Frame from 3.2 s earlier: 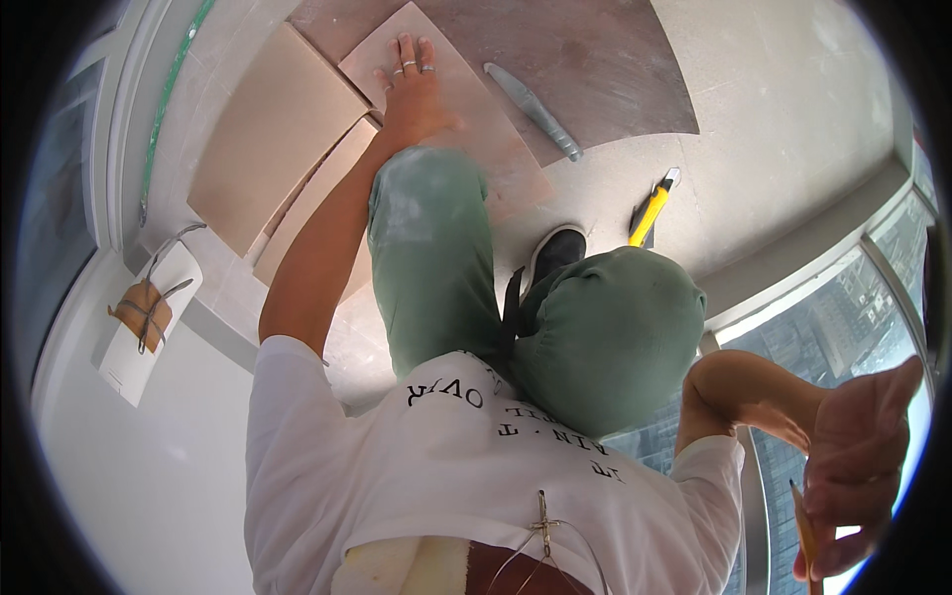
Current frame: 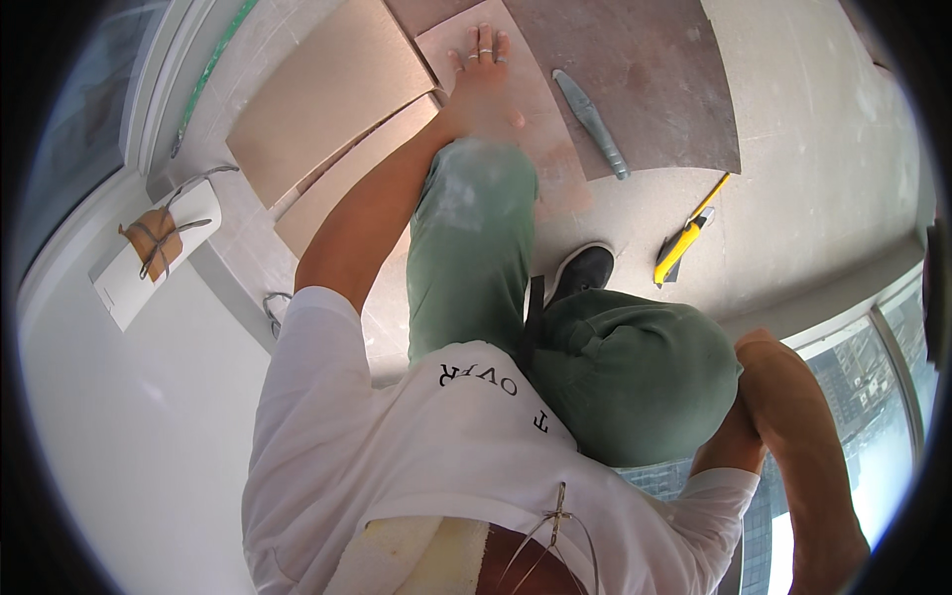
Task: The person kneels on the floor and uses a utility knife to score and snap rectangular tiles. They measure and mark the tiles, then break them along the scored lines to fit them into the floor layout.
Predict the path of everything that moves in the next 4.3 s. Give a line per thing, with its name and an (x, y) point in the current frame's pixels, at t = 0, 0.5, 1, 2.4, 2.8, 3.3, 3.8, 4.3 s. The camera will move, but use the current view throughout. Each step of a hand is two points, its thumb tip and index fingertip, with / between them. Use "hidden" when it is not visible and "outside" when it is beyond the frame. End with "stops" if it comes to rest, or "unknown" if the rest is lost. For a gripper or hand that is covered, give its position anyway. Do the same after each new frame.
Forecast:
grey scoring knife: (592, 123) (592, 123) (592, 123) (573, 146) (595, 207) (575, 112) (585, 165) (609, 230)

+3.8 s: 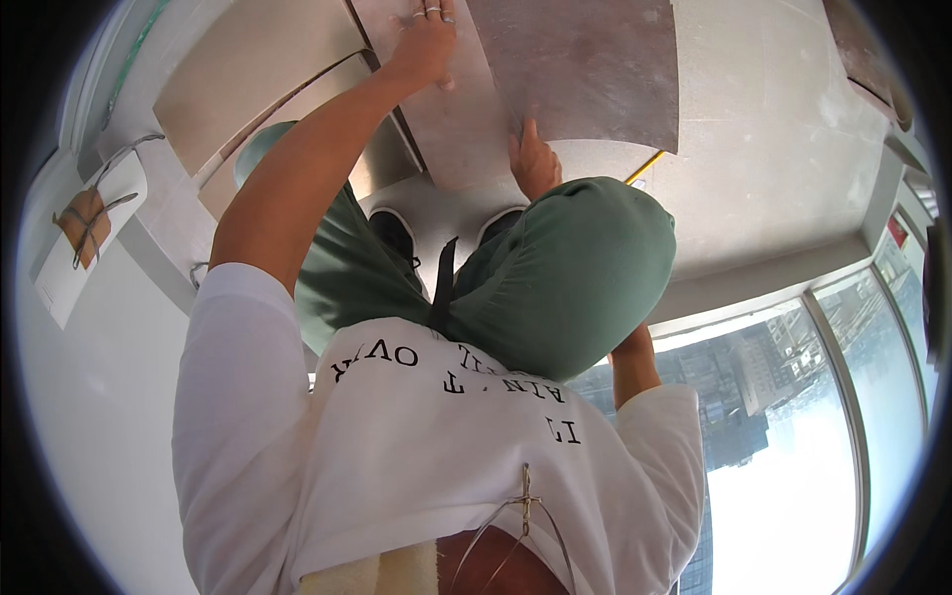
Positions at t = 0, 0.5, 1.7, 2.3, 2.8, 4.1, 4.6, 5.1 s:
grey scoring knife: (516, 131) (535, 196) (531, 180) (553, 182) (553, 182) (561, 186) (577, 172) (543, 108)
large brown laminate sheet: (577, 67) (577, 67) (577, 67) (577, 67) (507, 16) (560, 22) stops
left hand: (448, 87)/outside (449, 85)/outside (449, 82)/(451, 0) (448, 81)/outside (448, 87)/outside (424, 44)/outside (423, 24)/outside outside
right hand: (509, 136)/(524, 121) (540, 218)/(550, 209) (544, 225)/(555, 209) outside outside (541, 200)/(558, 194) (556, 179)/(572, 171) (502, 60)/(518, 49)

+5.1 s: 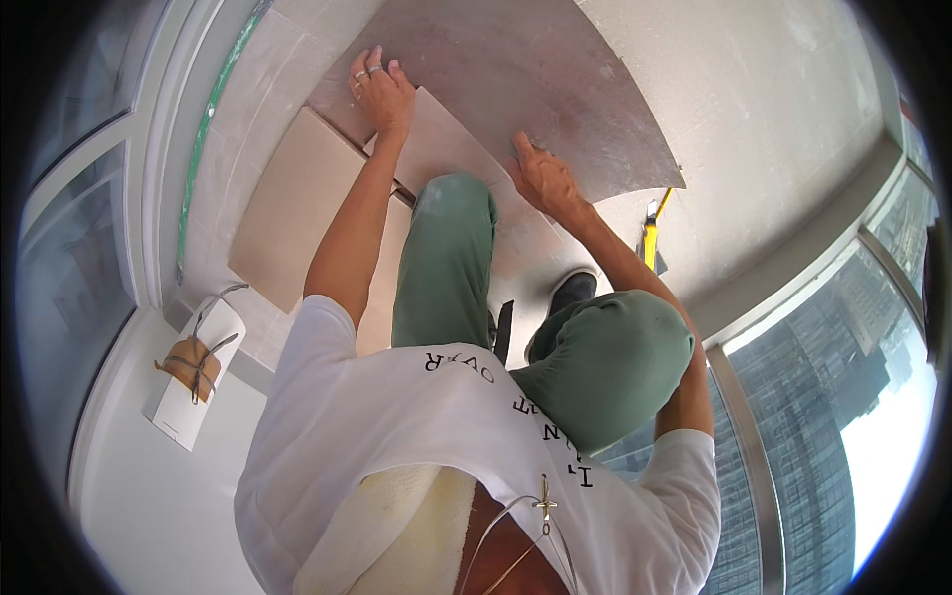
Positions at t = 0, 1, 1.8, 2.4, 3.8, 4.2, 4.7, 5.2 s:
grey scoring knife: (557, 193) (458, 121) (511, 175) (605, 270) (628, 236) stops
pinkish wooden board: (461, 161) (461, 161) (461, 161) (461, 161) (461, 161) (461, 161) (461, 161) (478, 171)
large brown laminate sheet: (535, 92) (535, 92) (535, 92) (535, 92) (431, 122) (522, 112) stops
left hand: (394, 65)/(382, 50) (396, 76)/(386, 47) (396, 74)/(386, 46) (394, 71)/(383, 46) (414, 90)/(397, 69) (415, 82)/(402, 60) (421, 97)/(405, 80) (385, 118)/(386, 115)
right hand: (511, 161)/(519, 143) (480, 149)/(491, 143) (520, 192)/(530, 185) (616, 291)/(622, 280) (464, 174)/(446, 112) (622, 67)/(619, 8) (708, 343)/(721, 323) (575, 249)/(586, 230)

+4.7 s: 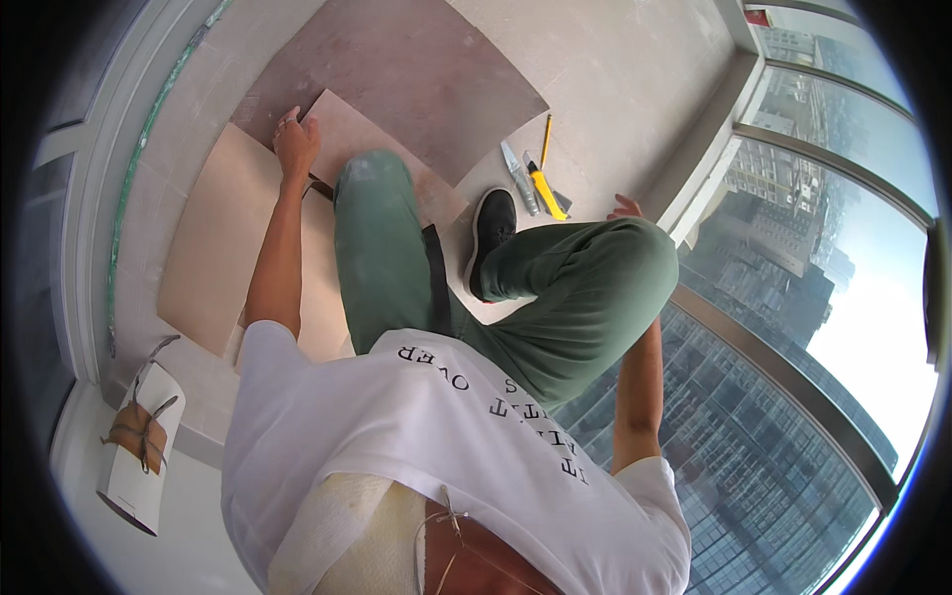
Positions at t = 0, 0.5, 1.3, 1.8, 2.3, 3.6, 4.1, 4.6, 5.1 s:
yellow utility knife: (543, 189) (543, 189) (543, 189) (543, 189) (540, 189) (416, 93) (280, 62) (272, 53) (271, 58)
pinkish wooden board: (390, 153) (370, 172) (575, 98) (583, 99) stops
left hand: (310, 115)/(295, 105) (284, 131)/(283, 134) (293, 109)/(283, 96) (252, 109)/(237, 99) (254, 71)/(244, 63) (246, 86)/(228, 76) (246, 82)/(231, 72) (260, 72)/(248, 64) (258, 72)/(248, 65)
right hand: (615, 220)/(618, 201) (468, 204)/(473, 185) (601, 144)/(594, 147) (616, 153)/(631, 152) (539, 206)/(548, 186) (429, 112)/(432, 103) (290, 70)/(295, 60) (281, 57)/(281, 44) (277, 63)/(283, 50)

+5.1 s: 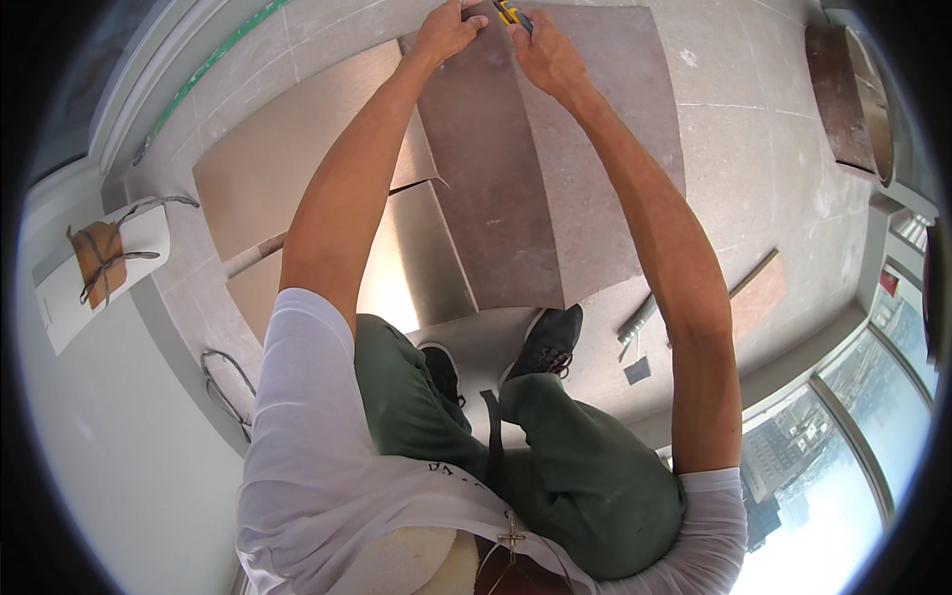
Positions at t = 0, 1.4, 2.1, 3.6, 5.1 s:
yellow utility knife: (512, 15) (531, 21) (551, 26) (516, 18) (583, 247)
left hand: (483, 19)/(478, 4) (492, 2)/outside outside (478, 14)/(475, 9) outside
right hand: (513, 26)/(526, 19) (537, 35)/(544, 28) (560, 43)/(561, 35) (520, 28)/(530, 21) (582, 263)/(591, 246)

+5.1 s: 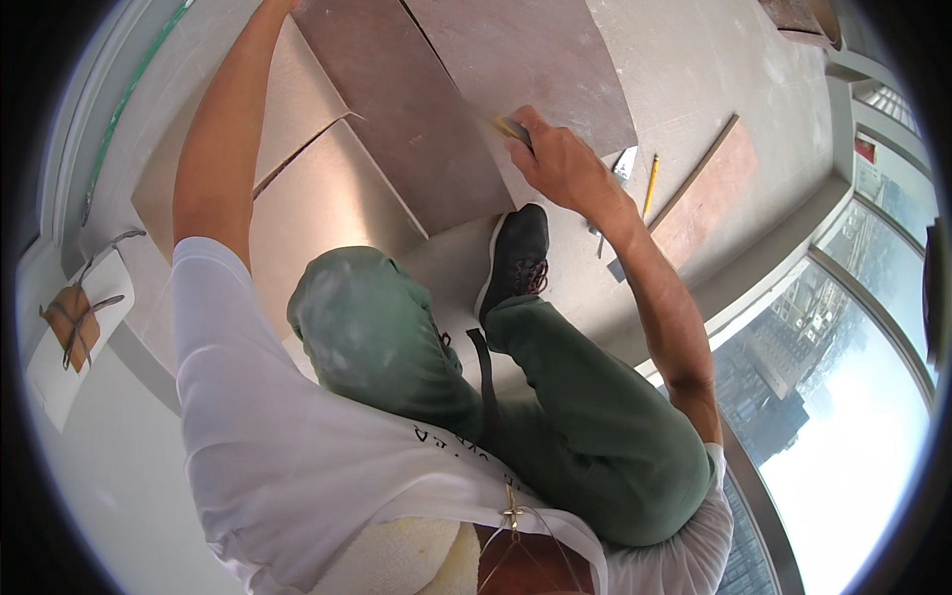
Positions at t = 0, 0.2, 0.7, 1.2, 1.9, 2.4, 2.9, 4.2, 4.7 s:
yellow utility knife: (513, 131) (508, 135) (513, 139) (511, 143) (510, 140) (549, 239) (720, 222) (667, 210) (667, 210)
large brown laminate sheet: (498, 71) (498, 68) (515, 78) (513, 87) (520, 100) (517, 126) (466, 104) (466, 104) (523, 44)
shiny copper-colored sheet: (320, 216) (320, 216) (320, 216) (320, 216) (320, 216) (320, 216) (320, 216) (343, 212) (355, 207)
left hand: outside outside (431, 78)/(454, 44) (440, 86)/(448, 60) (438, 92)/(441, 68) (438, 85)/(446, 65) (319, 115)/(299, 83) (258, 287)/(252, 289) (255, 289)/(254, 285)
right hand: (514, 144)/(521, 128) (512, 149)/(520, 129) (514, 151)/(520, 132) (511, 155)/(518, 131) (522, 146)/(518, 123) (561, 239)/(565, 226) (711, 221)/(728, 213) (487, 153)/(493, 133) (622, 62)/(628, 60)

